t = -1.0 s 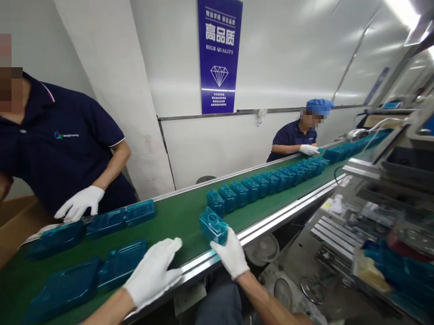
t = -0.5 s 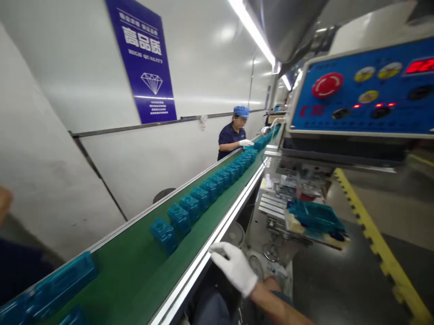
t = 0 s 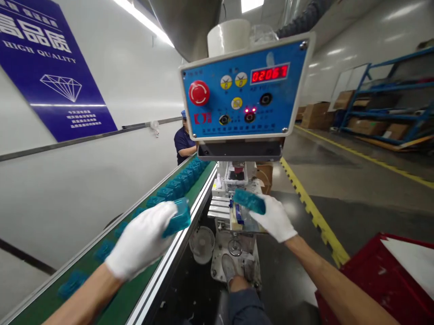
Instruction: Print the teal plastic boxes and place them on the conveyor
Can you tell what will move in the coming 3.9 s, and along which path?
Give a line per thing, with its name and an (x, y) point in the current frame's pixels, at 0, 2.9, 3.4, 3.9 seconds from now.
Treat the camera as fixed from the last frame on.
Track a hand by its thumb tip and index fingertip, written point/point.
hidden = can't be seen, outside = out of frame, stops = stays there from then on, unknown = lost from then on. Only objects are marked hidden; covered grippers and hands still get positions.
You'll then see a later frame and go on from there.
teal plastic box: (249, 200) (329, 226) (233, 274) outside
teal plastic box: (175, 218) (256, 206) (243, 207) (243, 207)
left hand: (167, 232)/(174, 214) (246, 215)/(254, 205) unknown
right hand: (254, 211)/(254, 200) (316, 245)/(320, 226) unknown

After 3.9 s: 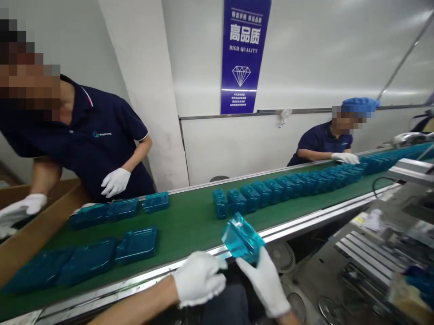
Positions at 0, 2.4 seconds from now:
left hand: (220, 284)/(222, 280) (223, 282)/(220, 295)
right hand: (229, 249)/(233, 240) (243, 258)/(247, 245)

